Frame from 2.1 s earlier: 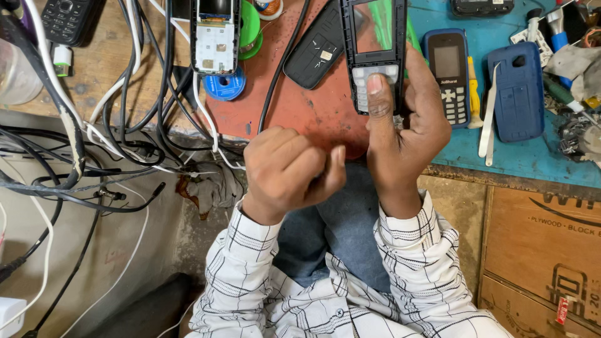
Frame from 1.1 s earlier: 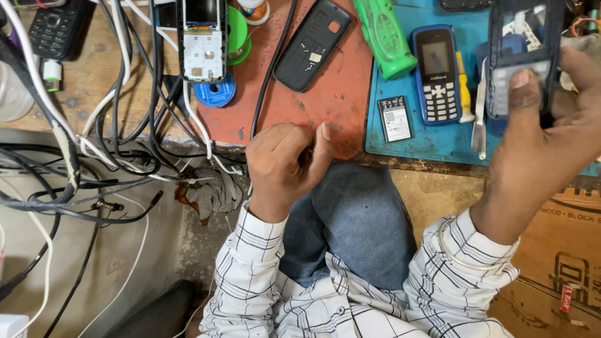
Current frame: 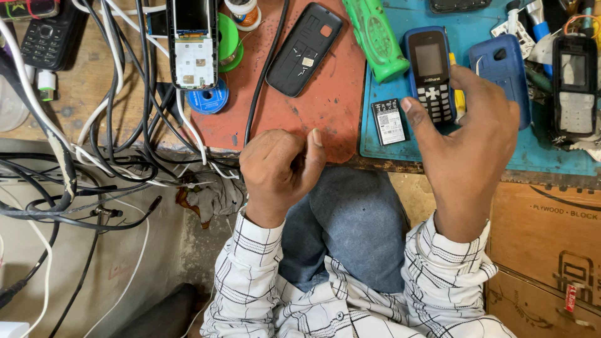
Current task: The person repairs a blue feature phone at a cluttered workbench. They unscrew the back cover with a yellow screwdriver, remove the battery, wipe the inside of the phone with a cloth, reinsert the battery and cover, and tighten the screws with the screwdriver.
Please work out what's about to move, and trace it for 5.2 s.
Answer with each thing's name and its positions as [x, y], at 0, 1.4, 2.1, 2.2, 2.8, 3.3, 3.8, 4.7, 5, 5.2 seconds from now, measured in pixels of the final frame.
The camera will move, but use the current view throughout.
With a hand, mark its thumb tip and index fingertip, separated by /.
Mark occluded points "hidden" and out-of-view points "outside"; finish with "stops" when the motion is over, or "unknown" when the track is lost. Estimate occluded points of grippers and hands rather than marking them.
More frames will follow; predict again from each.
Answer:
blue feature phone: [430, 76] [309, 99] [288, 131] [268, 134] [295, 125] [305, 134] [315, 134] [315, 125] [323, 123] [328, 127]
yellow screwdriver: [456, 80] [456, 80] [456, 80] [456, 80] [509, 63] [424, 117] [418, 115] [416, 102] [424, 82] [425, 85]
left hand: [315, 130]/[296, 160] [242, 104]/[310, 67] [302, 143]/[297, 93] [257, 137]/[304, 90] [276, 136]/[308, 62] [292, 150]/[310, 70] [310, 157]/[323, 67] [305, 140]/[321, 63] [342, 113]/[333, 99] [354, 139]/[326, 120]
right hand: [404, 100]/[451, 70] [328, 129]/[369, 92] [444, 114]/[469, 106] [442, 113]/[466, 106] [527, 108]/[546, 88] [458, 139]/[488, 118] [439, 119]/[446, 115] [414, 103]/[442, 71] [428, 88]/[459, 70] [415, 95]/[483, 75]

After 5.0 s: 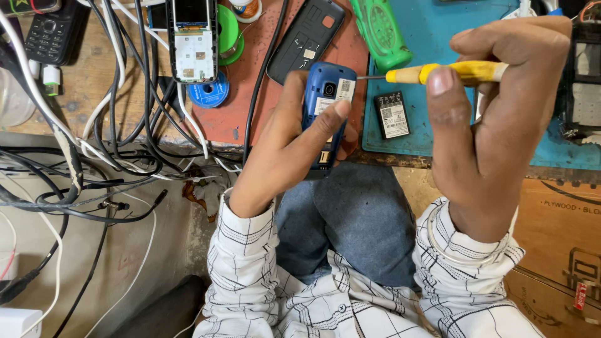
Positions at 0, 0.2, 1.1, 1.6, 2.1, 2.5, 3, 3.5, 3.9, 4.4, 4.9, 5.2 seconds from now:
yellow screwdriver: [429, 73] [430, 77] [405, 84] [408, 96] [397, 112] [394, 117] [421, 102] [429, 108] [418, 112] [427, 109] [400, 69] [398, 71]
left hand: [345, 106]/[336, 92] [358, 132]/[329, 114] [338, 133]/[337, 86] [342, 133]/[348, 90] [377, 135]/[371, 114] [373, 141]/[373, 119] [388, 147]/[359, 119] [385, 145]/[365, 117] [382, 144]/[365, 114] [375, 140]/[365, 117] [373, 140]/[366, 114] [353, 147]/[331, 134]
right hand: [433, 80]/[466, 61] [419, 87]/[491, 65] [390, 103]/[453, 61] [401, 113]/[452, 83] [369, 156]/[440, 90] [401, 141]/[434, 95] [404, 119]/[475, 76] [410, 132]/[487, 95] [403, 134]/[469, 85] [412, 129]/[486, 92] [394, 96]/[447, 44] [386, 95]/[433, 46]

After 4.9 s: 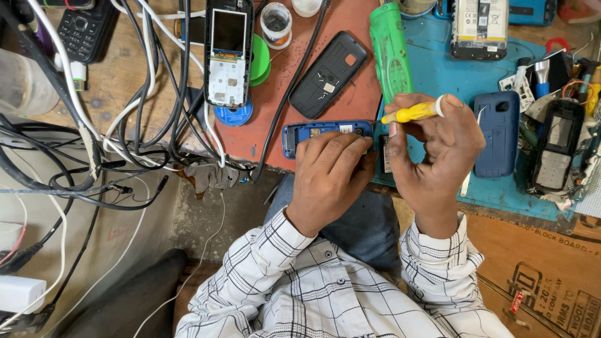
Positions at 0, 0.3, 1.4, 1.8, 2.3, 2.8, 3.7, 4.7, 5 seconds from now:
blue feature phone: [328, 139] [328, 140] [335, 150] [336, 149] [336, 149] [335, 149] [345, 145] stops
yellow screwdriver: [406, 115] [403, 115] [403, 112] [408, 108] [408, 109] [409, 109] [410, 119] [357, 122] [362, 119]
left hand: [369, 159]/[368, 138] [350, 163]/[333, 151] [334, 175]/[296, 135] [335, 175]/[297, 132] [335, 179]/[280, 132] [319, 177]/[268, 135] [327, 173]/[282, 128] [328, 172]/[287, 128] [329, 172]/[287, 128]
right hand: [395, 127]/[449, 102] [388, 125]/[436, 99] [391, 123]/[440, 100] [396, 117]/[446, 87] [402, 118]/[446, 88] [396, 115]/[444, 85] [392, 127]/[462, 103] [350, 134]/[382, 104] [350, 132]/[388, 96]

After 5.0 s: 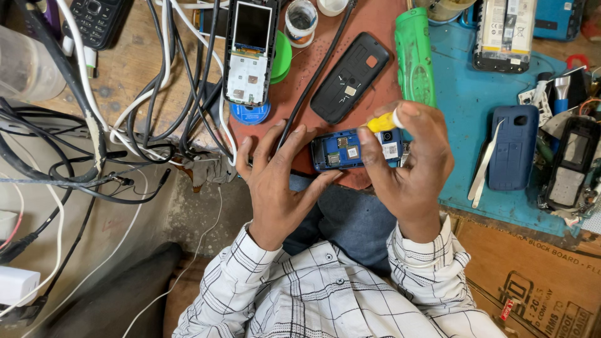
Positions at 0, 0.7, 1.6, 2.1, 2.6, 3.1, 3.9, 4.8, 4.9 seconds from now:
blue feature phone: [357, 149] [358, 148] [356, 148] [358, 143] [356, 141] [357, 141] [376, 154] stops
yellow screwdriver: [378, 124] [378, 120] [381, 120] [413, 145] [381, 163] [378, 166] [374, 138] [361, 137] [365, 131]
left hand: [336, 175]/[297, 128] [336, 175]/[303, 131] [336, 174]/[305, 130] [337, 170]/[306, 129] [336, 168]/[307, 129] [338, 168]/[308, 127] [351, 175]/[323, 127] [351, 175]/[335, 132] [350, 176]/[334, 131]
right hand: [363, 136]/[408, 103] [372, 134]/[407, 103] [372, 131]/[413, 97] [400, 152]/[464, 132] [368, 169]/[409, 151] [380, 176]/[408, 159] [370, 148]/[410, 121] [355, 146]/[393, 117] [358, 148]/[395, 112]

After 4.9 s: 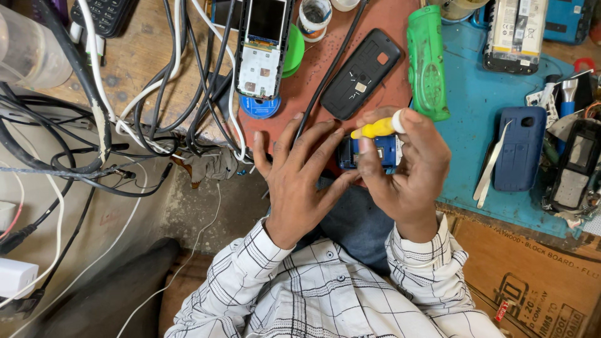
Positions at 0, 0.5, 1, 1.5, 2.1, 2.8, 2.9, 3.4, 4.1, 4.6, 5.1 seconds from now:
yellow screwdriver: [373, 130] [373, 132] [371, 133] [373, 129] [378, 133] [406, 142] [413, 146] [440, 137] [423, 136] [425, 135] [388, 164]
left hand: [354, 174]/[339, 129] [357, 174]/[338, 133] [356, 175]/[339, 134] [357, 173]/[338, 133] [354, 175]/[339, 132] [354, 170]/[348, 138] [350, 156]/[351, 140] [349, 123]/[358, 107] [372, 146]/[371, 125] [374, 148]/[371, 128] [351, 173]/[340, 127]
right hand: [364, 146]/[405, 110] [359, 144]/[401, 110] [363, 144]/[404, 112] [367, 144]/[407, 110] [363, 146]/[418, 109] [389, 147]/[464, 135] [394, 150]/[475, 142] [424, 137]/[507, 140] [404, 144]/[471, 134] [408, 141]/[474, 133] [378, 172]/[440, 149]

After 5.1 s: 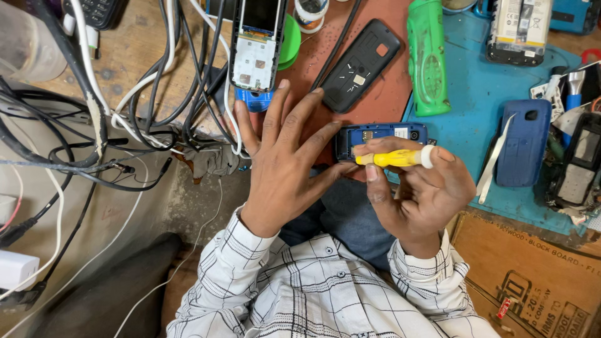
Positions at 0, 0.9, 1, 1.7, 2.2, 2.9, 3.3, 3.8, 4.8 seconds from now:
yellow screwdriver: [388, 159] [372, 152] [372, 152] [367, 153] [369, 152] [371, 152] [393, 149] [399, 154] [436, 152]
left hand: [351, 168]/[340, 121] [351, 161]/[344, 118] [353, 162]/[344, 118] [349, 157]/[347, 148] [351, 155]/[333, 149] [350, 157]/[346, 142] [354, 162]/[340, 136] [344, 155]/[341, 144] [339, 146]/[337, 144]
right hand: [378, 167]/[440, 143] [358, 161]/[398, 132] [357, 165]/[393, 140] [346, 174]/[385, 143] [350, 162]/[394, 142] [359, 162]/[404, 142] [377, 159]/[443, 134] [381, 164]/[456, 146] [418, 155]/[500, 157]

